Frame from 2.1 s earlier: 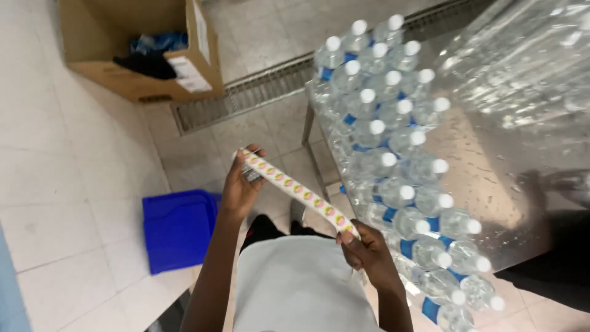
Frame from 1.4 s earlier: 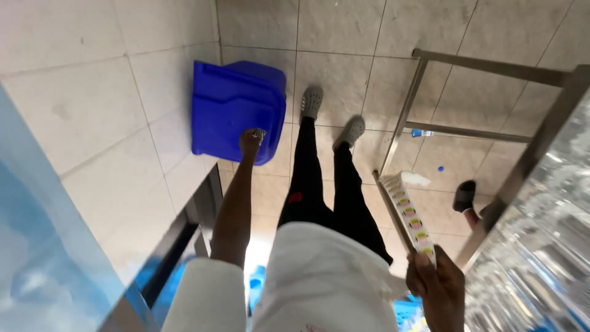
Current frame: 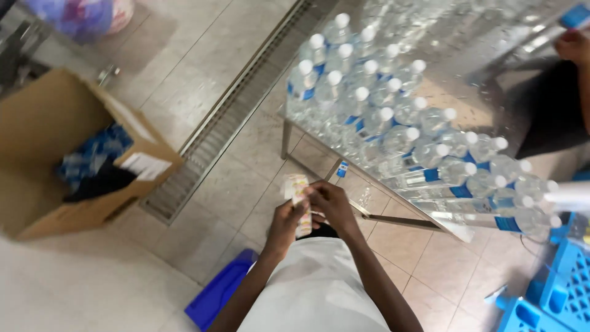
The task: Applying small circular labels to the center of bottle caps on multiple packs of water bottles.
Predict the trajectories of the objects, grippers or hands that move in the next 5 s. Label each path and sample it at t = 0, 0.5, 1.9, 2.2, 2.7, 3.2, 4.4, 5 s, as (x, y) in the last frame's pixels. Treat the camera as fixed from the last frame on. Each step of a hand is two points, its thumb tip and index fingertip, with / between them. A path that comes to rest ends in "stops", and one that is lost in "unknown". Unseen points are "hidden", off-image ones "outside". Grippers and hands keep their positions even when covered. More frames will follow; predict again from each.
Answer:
white strip of round stickers: (301, 205) (269, 147) (233, 61) (231, 78) (246, 79) (257, 86) (248, 79) (255, 78)
left hand: (312, 201)/(317, 207) (253, 151)/(264, 159) (232, 77)/(214, 84) (227, 96)/(210, 100) (237, 110)/(229, 122) (257, 97)/(252, 108) (268, 103)/(262, 106) (268, 96)/(276, 94)
right hand: (309, 190)/(305, 191) (272, 152)/(272, 153) (244, 63)/(245, 57) (234, 93)/(226, 84) (232, 86)/(224, 80) (279, 100)/(281, 97) (270, 94)/(286, 80) (277, 94)/(294, 72)

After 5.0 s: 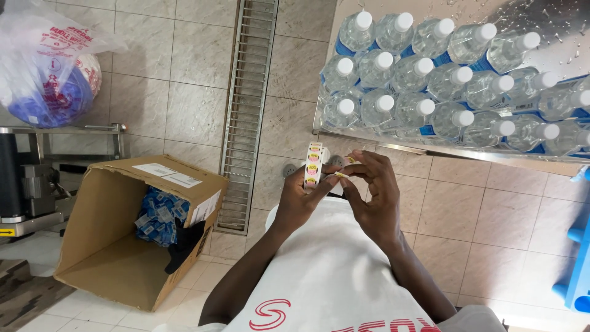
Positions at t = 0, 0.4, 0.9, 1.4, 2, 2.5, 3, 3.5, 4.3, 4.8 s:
white strip of round stickers: (313, 168) (311, 166) (314, 165) (332, 164) (363, 160) (341, 164) (328, 169) (332, 171) (326, 157) (291, 162)
left hand: (336, 181)/(339, 168) (336, 179)/(334, 173) (338, 177)/(329, 179) (354, 183)/(345, 181) (383, 184)/(377, 173) (361, 182)/(360, 172) (345, 188)/(343, 181) (350, 188)/(347, 183) (348, 172)/(338, 178) (308, 164)/(311, 175)
right hand: (346, 178)/(357, 151) (343, 177)/(355, 147) (349, 180)/(361, 155) (354, 180)/(370, 151) (393, 185)/(416, 157) (373, 180)/(400, 152) (355, 186)/(375, 160) (360, 186)/(376, 163) (403, 144)/(429, 124) (348, 101)/(353, 80)

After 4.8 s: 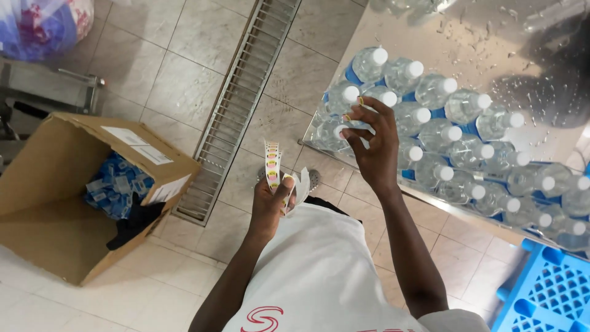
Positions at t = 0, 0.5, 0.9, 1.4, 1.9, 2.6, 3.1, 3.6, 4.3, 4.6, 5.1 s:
white strip of round stickers: (273, 172) (265, 147) (255, 118) (251, 109) (252, 101) (251, 100) (252, 94) (261, 97) (271, 111) (280, 115) (277, 121)
round pink and yellow sticker: hidden hidden hidden hidden (365, 62) (377, 41) stops
round pink and yellow sticker: hidden hidden hidden hidden (377, 49) (388, 22) (417, 48) (411, 61) (415, 53) stops
left hand: (290, 177)/(289, 188) (281, 151)/(278, 164) (272, 124)/(270, 140) (266, 114)/(265, 128) (266, 106)/(262, 121) (263, 106)/(260, 121) (263, 101)/(260, 118) (270, 107)/(267, 122) (287, 127)/(280, 135) (292, 146)/(285, 144) (294, 141)/(295, 137)
right hand: (344, 128)/(353, 109) (337, 122)/(343, 102) (353, 90)/(362, 77) (349, 86)/(354, 67) (369, 70)/(386, 52) (376, 53)/(385, 29) (414, 53)/(415, 55) (411, 64)/(411, 65) (352, 100)/(349, 95) (293, 140)/(296, 127) (304, 139)/(309, 129)

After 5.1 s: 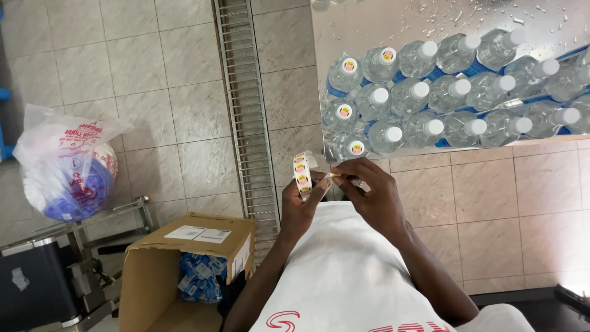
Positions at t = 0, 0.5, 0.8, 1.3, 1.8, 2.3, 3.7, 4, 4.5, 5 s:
white strip of round stickers: (302, 175) (300, 176) (304, 173) (305, 172) (308, 170) (309, 169) (313, 173) stops
left hand: (326, 182)/(325, 177) (329, 183)/(322, 185) (330, 180)/(330, 174) (331, 178)/(329, 179) (332, 176)/(330, 176) (335, 178)/(328, 182) (340, 184)/(335, 182) (339, 184)/(337, 182) (343, 187)/(338, 183) (346, 191)/(331, 192)
right hand: (334, 179)/(333, 168) (333, 187)/(336, 176) (336, 182)/(341, 162) (340, 175)/(341, 160) (340, 175)/(340, 159) (344, 177)/(341, 160) (348, 181)/(350, 152) (348, 183)/(350, 154) (351, 183)/(350, 157) (353, 184)/(358, 155)

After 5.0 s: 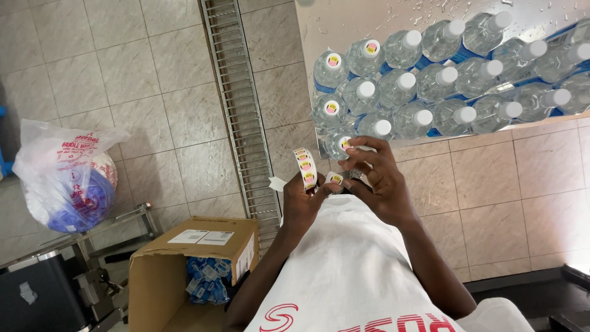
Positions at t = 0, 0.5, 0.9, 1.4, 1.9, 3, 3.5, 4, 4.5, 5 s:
white strip of round stickers: (307, 171) (307, 172) (308, 171) (309, 171) (309, 172) (302, 171) (296, 171) (295, 172) (293, 173) (300, 172)
round pink and yellow sticker: hidden hidden hidden hidden hidden (383, 102) (364, 88) stops
round pink and yellow sticker: hidden hidden hidden hidden hidden hidden hidden hidden (421, 104) (423, 118)
round pink and yellow sticker: hidden hidden hidden hidden hidden hidden hidden hidden (426, 81) (436, 93)
left hand: (338, 187)/(324, 189) (338, 182)/(335, 174) (334, 179)/(336, 175) (342, 181)/(336, 176) (342, 182)/(334, 183) (332, 178)/(326, 180) (325, 179)/(320, 182) (324, 178)/(320, 183) (322, 181)/(318, 185) (327, 182)/(323, 187)
right hand: (343, 180)/(346, 151) (343, 176)/(342, 152) (346, 177)/(343, 157) (351, 174)/(354, 150) (388, 124)/(401, 101) (387, 100)/(394, 82) (367, 82)/(370, 62) (362, 81)/(366, 61) (418, 100)/(426, 83) (428, 116)/(439, 90)

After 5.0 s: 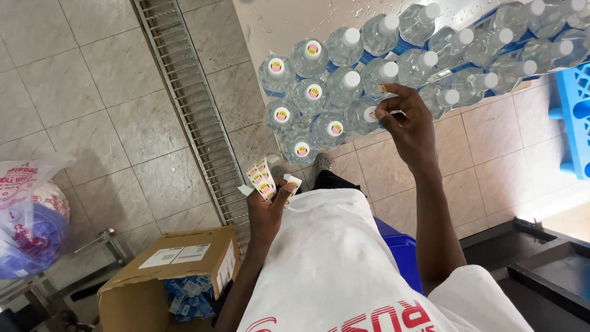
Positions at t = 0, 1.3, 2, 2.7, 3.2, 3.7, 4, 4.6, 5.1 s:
white strip of round stickers: (263, 182) (264, 181) (260, 182) (258, 184) (297, 187) (343, 188) (361, 190) (387, 203) (392, 206)
round pink and yellow sticker: (383, 89) (363, 81) (350, 78) stops
left hand: (291, 188)/(288, 193) (293, 189)/(289, 191) (290, 184)/(285, 194) (295, 190)/(289, 193) (331, 186)/(326, 180) (383, 185)/(372, 189) (401, 194)/(386, 176) (423, 189)/(414, 187) (423, 194)/(411, 200)
right hand: (377, 112)/(384, 86) (362, 79)/(366, 80) (349, 77)/(351, 70) (293, 198)/(291, 177) (338, 184)/(335, 174) (403, 189)/(402, 175) (420, 191)/(418, 178) (439, 191)/(443, 176) (443, 193)/(442, 164)

